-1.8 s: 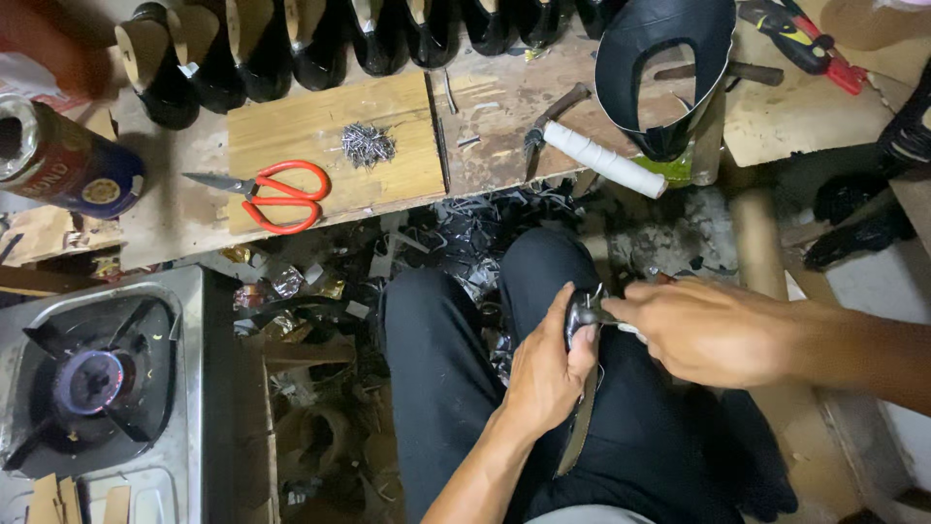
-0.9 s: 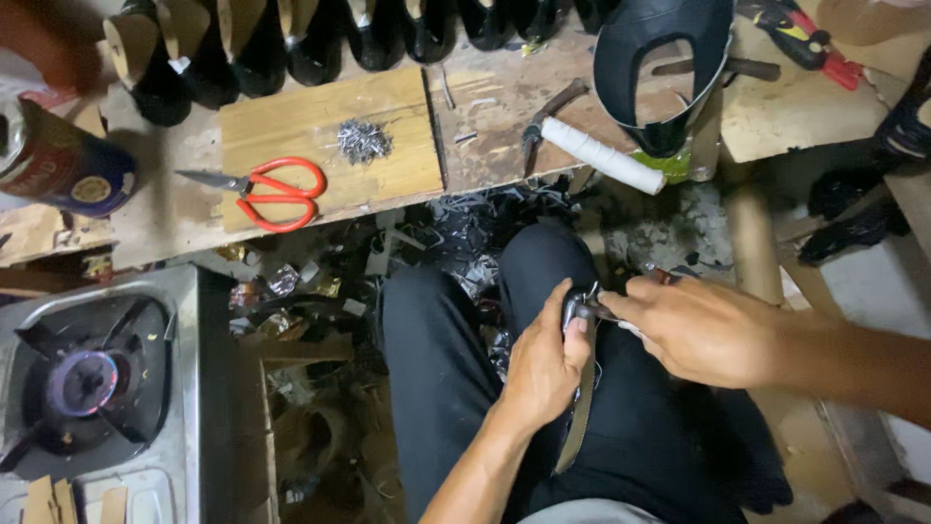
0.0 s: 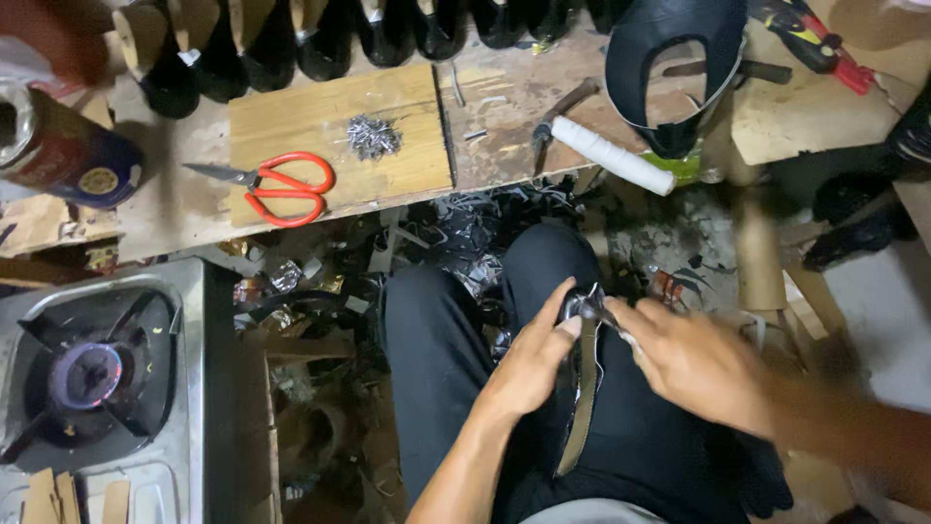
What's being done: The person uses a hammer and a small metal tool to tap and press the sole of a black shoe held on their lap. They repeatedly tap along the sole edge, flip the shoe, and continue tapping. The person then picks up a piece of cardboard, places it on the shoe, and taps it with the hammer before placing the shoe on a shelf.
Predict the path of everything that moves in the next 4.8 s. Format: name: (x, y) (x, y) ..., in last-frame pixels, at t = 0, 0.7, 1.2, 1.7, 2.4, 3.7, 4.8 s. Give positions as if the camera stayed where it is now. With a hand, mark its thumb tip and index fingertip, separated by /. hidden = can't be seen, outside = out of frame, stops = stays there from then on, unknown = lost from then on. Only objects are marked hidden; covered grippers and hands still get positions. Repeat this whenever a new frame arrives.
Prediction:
black shoe with tan insole: (582, 376) (589, 384) (579, 382) (593, 395) (581, 390) (552, 384) (557, 378)
lasting pliers with white-wrapped handles: (618, 327) (637, 331) (618, 357) (669, 356) (636, 371) (605, 392) (605, 392)
hammer with white-wrapped handle: (594, 147) (594, 147) (594, 147) (594, 147) (594, 147) (594, 147) (578, 130)
left hand: (572, 317)/(569, 279) (590, 325)/(579, 288) (562, 314)/(566, 290) (591, 351)/(578, 309) (569, 341)/(573, 303) (517, 308)/(513, 285) (528, 306)/(507, 269)
right hand: (636, 351)/(609, 295) (654, 360)/(621, 308) (609, 371)/(603, 326) (662, 381)/(644, 371) (618, 385)/(622, 379) (577, 301)/(590, 261) (566, 140)/(566, 106)

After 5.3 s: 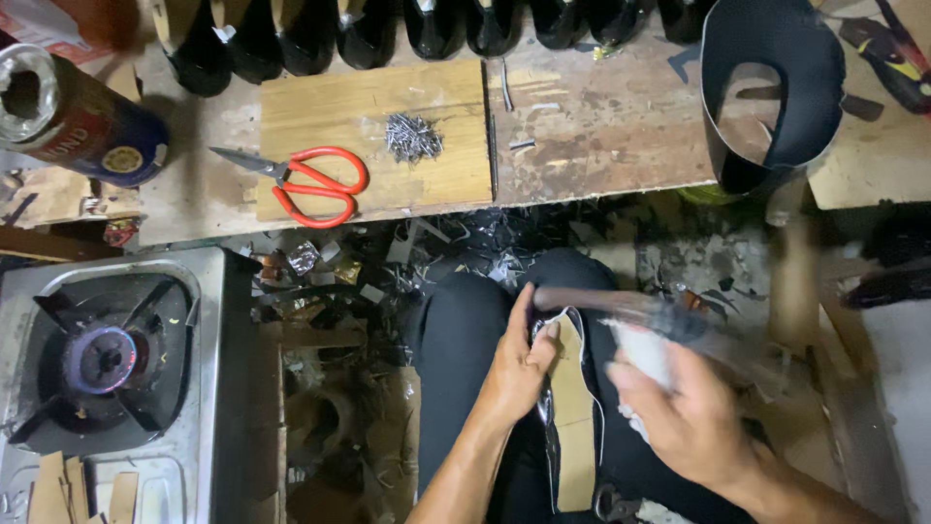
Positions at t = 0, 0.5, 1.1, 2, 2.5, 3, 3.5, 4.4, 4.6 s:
black shoe with tan insole: (572, 410) (564, 405) (555, 402) (558, 404) (561, 406) (560, 406) (558, 402) (534, 394) (538, 402)
hammer with white-wrapped handle: (643, 349) (627, 359) (837, 447) (625, 375) (598, 335) (653, 380) (642, 168) stops
left hand: (553, 331)/(527, 287) (549, 328)/(526, 286) (484, 299)/(545, 293) (481, 295)/(547, 285) (479, 295)/(544, 280) (479, 295)/(543, 279) (535, 296)/(552, 287) (515, 329)/(509, 304) (513, 341)/(508, 309)
right hand: (620, 375)/(621, 353) (615, 369)/(614, 355) (693, 402)/(677, 400) (580, 383)/(577, 358) (599, 371)/(602, 345) (608, 383)/(613, 353) (628, 191)/(640, 138) (631, 501)/(621, 456) (656, 506)/(626, 456)

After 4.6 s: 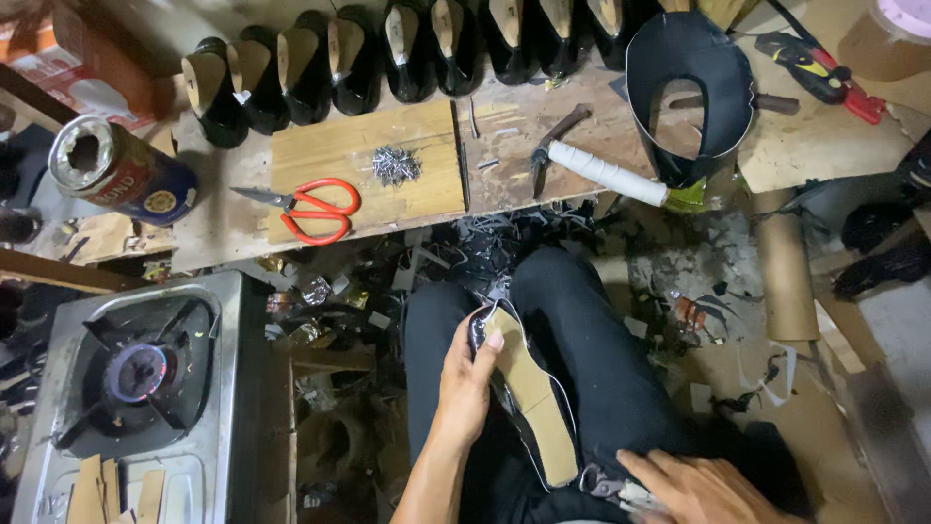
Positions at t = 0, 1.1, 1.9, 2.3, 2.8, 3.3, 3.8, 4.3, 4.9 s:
black shoe with tan insole: (528, 393) (574, 407) (527, 393) (530, 390) (551, 393) (570, 407) (558, 408) (498, 349) (512, 363)
lasting pliers with white-wrapped handles: (623, 491) (628, 419) (540, 233) (428, 155) (577, 356) (623, 357) (590, 374) (528, 341) (568, 393)
left hand: (499, 336)/(495, 310) (575, 423)/(547, 325) (510, 354)/(500, 313) (511, 355)/(503, 319) (547, 370)/(518, 319) (579, 399)/(540, 336) (561, 394)/(526, 336) (460, 352)/(454, 288) (489, 370)/(488, 314)
right hand: (664, 503)/(630, 455) (645, 444)/(614, 427) (535, 246)/(539, 236) (439, 164)/(425, 134) (591, 376)/(592, 375) (650, 374)/(655, 375) (600, 388)/(586, 363) (558, 351)/(523, 298) (581, 384)/(570, 378)

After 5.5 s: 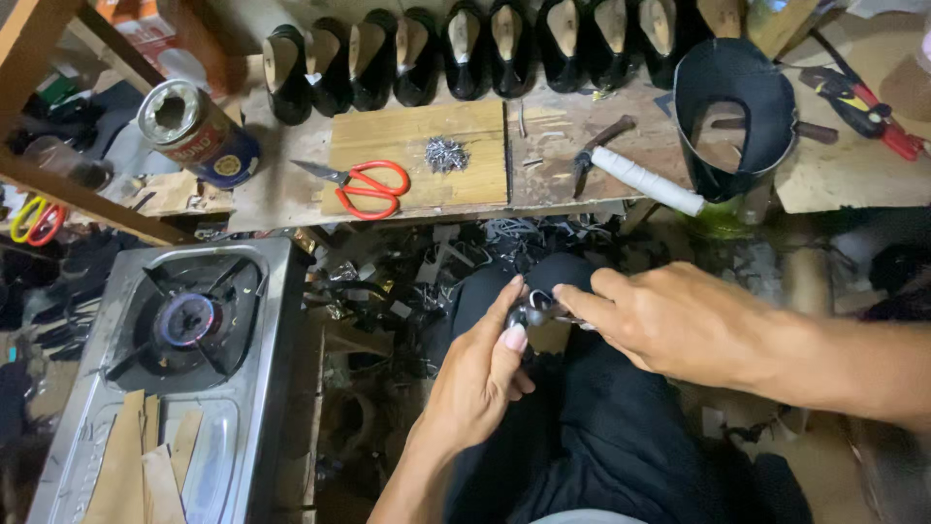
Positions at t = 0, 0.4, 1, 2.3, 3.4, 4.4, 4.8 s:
black shoe with tan insole: (538, 332) (525, 330) (546, 351) (528, 347) (530, 350) (534, 358) (535, 366)
lasting pliers with white-wrapped handles: (573, 314) (554, 339) (581, 336) (558, 353) (553, 378) (547, 398) (554, 409)
left hand: (515, 335)/(518, 282) (497, 313)/(513, 289) (541, 347)/(531, 301) (501, 343)/(512, 301) (501, 354)/(502, 321) (504, 364)/(505, 336) (506, 369)/(504, 343)
right hand: (610, 331)/(555, 284) (566, 356)/(550, 309) (628, 350)/(571, 308) (572, 363)/(543, 313) (577, 401)/(538, 339) (554, 422)/(537, 355) (561, 426)/(543, 362)

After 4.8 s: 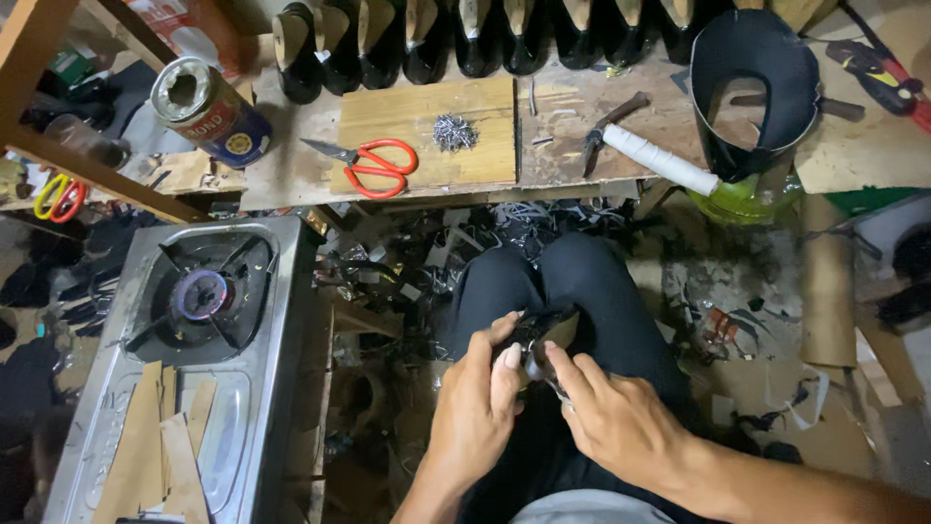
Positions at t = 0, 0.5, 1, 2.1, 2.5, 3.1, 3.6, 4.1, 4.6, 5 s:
black shoe with tan insole: (538, 344) (536, 346) (538, 349) (537, 355) (536, 360) (529, 353) (522, 353) (519, 397) (560, 351) (558, 359)
lasting pliers with white-wrapped handles: (557, 387) (558, 401) (565, 425) (562, 446) (575, 455) (566, 425) (620, 415) (576, 448) stops
hammer with white-wrapped handle: (642, 153) (642, 153) (642, 153) (642, 153) (642, 153) (642, 153) (642, 153) (642, 153) (631, 145) (705, 325)
left hand: (509, 346)/(508, 321) (514, 362)/(510, 336) (519, 382)/(508, 351) (521, 406)/(510, 380) (514, 408)/(506, 374) (500, 376)/(489, 363) (475, 350)/(490, 337) (496, 344)/(489, 341) (566, 258)/(563, 250) (569, 260)/(568, 254)
right hand: (564, 404)/(547, 341) (563, 416)/(549, 353) (572, 438)/(559, 378) (566, 462)/(552, 410) (570, 465)/(557, 471) (565, 441)/(552, 413) (570, 398)/(560, 387) (609, 363)/(610, 341) (623, 157)/(622, 125) (613, 346)/(631, 333)

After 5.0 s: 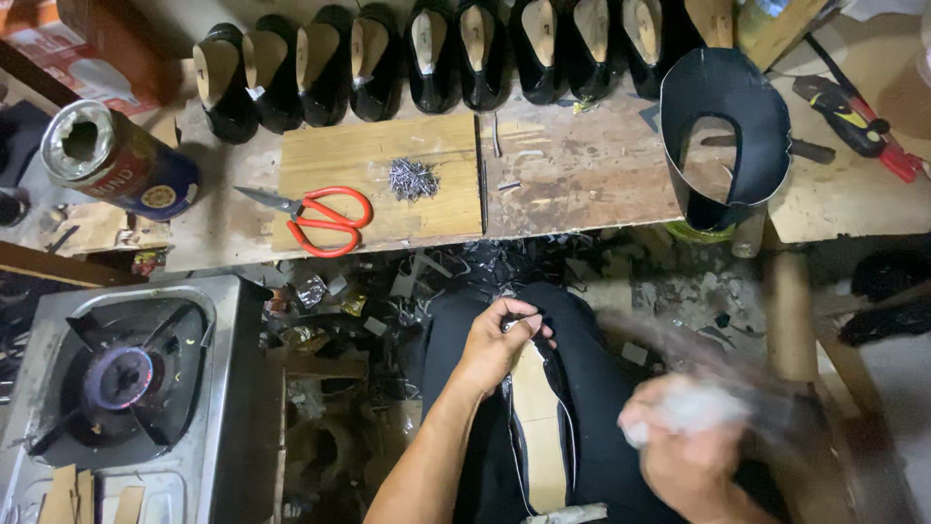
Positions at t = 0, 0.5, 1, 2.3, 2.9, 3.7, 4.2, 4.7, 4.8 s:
black shoe with tan insole: (540, 422) (537, 420) (541, 420) (541, 423) (540, 427) (530, 468) (504, 466) (507, 455) (509, 452)
hammer with white-wrapped handle: (695, 400) (586, 381) (591, 352) (659, 328) (626, 372) (684, 392) (629, 407) (619, 217) (619, 201)
left hand: (546, 312)/(544, 304) (502, 285)/(543, 309) (496, 277)/(546, 308) (485, 277)/(546, 307) (495, 284)/(544, 305) (460, 377)/(518, 398) (420, 375)/(475, 387) (431, 362)/(482, 377) (433, 362)/(487, 379)
right hand: (599, 415)/(616, 398) (588, 402)/(603, 362) (596, 388)/(601, 353) (616, 351)/(621, 330) (614, 400)/(623, 376) (655, 432)/(642, 365) (616, 447)/(604, 405) (616, 241)/(617, 190) (622, 226)/(616, 177)

